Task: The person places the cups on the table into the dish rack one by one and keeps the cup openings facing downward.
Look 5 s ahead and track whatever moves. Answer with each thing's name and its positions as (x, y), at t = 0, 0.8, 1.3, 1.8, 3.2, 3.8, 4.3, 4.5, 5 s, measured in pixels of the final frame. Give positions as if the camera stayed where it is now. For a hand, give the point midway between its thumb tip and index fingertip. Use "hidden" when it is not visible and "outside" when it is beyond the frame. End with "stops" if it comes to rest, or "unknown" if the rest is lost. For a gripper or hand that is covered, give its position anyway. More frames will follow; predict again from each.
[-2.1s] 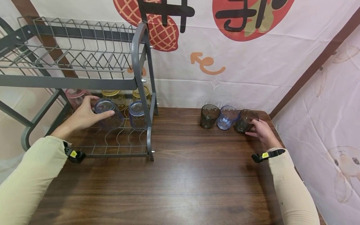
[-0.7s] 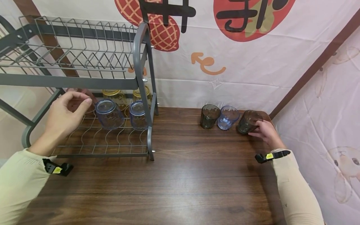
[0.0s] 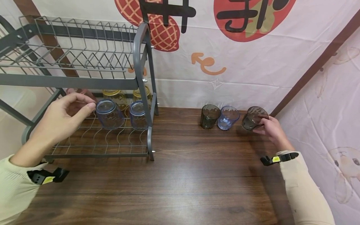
dark gray translucent cup: (254, 118) (256, 113) (254, 110) (250, 111) (229, 120) (214, 128) (205, 133) (201, 136) (197, 136)
left hand: (86, 105) (101, 109) (114, 118) (133, 121) (175, 127) (182, 123) (187, 124) stops
right hand: (251, 118) (252, 113) (252, 108) (248, 105) (228, 109) (215, 116) (205, 123) (201, 126) (191, 133)

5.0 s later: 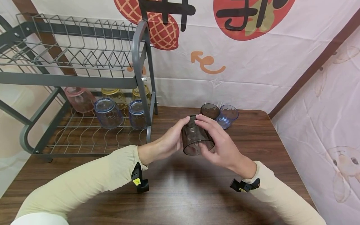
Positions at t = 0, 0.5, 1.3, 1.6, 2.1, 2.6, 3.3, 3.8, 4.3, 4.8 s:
dark gray translucent cup: (197, 136) (192, 135) (189, 136) (188, 138) (186, 140) (184, 140) (181, 141) (174, 142) (165, 144) (148, 146)
left hand: (188, 122) (185, 120) (185, 122) (184, 124) (184, 126) (184, 128) (181, 131) (174, 133) (164, 135) (145, 136)
right hand: (190, 132) (191, 134) (193, 134) (200, 129) (214, 119) (222, 110) (230, 103) (233, 103) (235, 105) (231, 111)

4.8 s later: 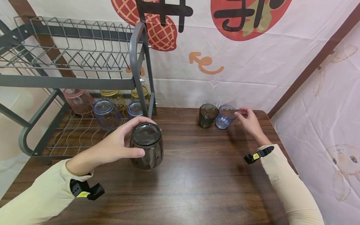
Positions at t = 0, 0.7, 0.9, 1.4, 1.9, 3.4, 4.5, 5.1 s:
dark gray translucent cup: (147, 146) (116, 144) (107, 139) (82, 127) (73, 120) (69, 115) stops
left hand: (144, 137) (112, 134) (102, 127) (72, 114) (63, 109) (68, 108) (60, 106) (59, 106)
right hand: (230, 110) (226, 112) (225, 113) (224, 114) (224, 114) (225, 115) (224, 115) (222, 115)

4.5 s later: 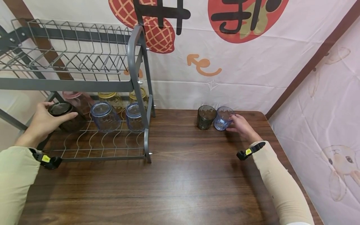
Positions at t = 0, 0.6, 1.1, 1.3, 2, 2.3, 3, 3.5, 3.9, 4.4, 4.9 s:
blue translucent cup: (224, 119) (224, 119) (224, 118) (224, 118) (225, 119) (229, 118) (233, 114) (233, 112) (232, 112) (228, 112) (224, 114)
left hand: (57, 108) (56, 108) (55, 104) (54, 103) (51, 100) (50, 100) (53, 100) (73, 114) (96, 125) (127, 138) (145, 143)
right hand: (222, 117) (221, 117) (221, 117) (222, 117) (224, 118) (227, 117) (230, 112) (231, 110) (231, 109) (226, 110) (221, 111)

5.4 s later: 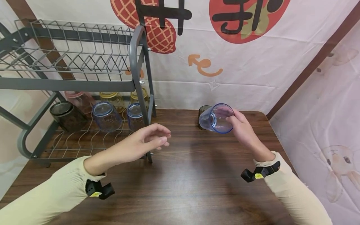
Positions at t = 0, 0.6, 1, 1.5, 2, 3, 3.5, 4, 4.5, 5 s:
blue translucent cup: (217, 119) (209, 125) (198, 133) (189, 139) (184, 138) (181, 144) (179, 144) (179, 144) (177, 145) (175, 146)
left hand: (160, 136) (170, 131) (174, 129) (178, 124) (177, 122) (176, 130) (174, 129) (175, 131) (175, 134) (174, 136)
right hand: (215, 113) (206, 116) (197, 121) (187, 132) (184, 137) (187, 151) (191, 145) (200, 125) (207, 111) (212, 105)

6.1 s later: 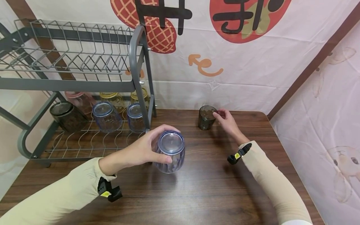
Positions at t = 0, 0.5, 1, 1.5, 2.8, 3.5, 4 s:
blue translucent cup: (170, 151) (161, 153) (151, 152) (137, 150) (126, 135) (130, 136) (132, 138)
left hand: (170, 145) (159, 146) (149, 145) (133, 141) (122, 127) (127, 130) (128, 131)

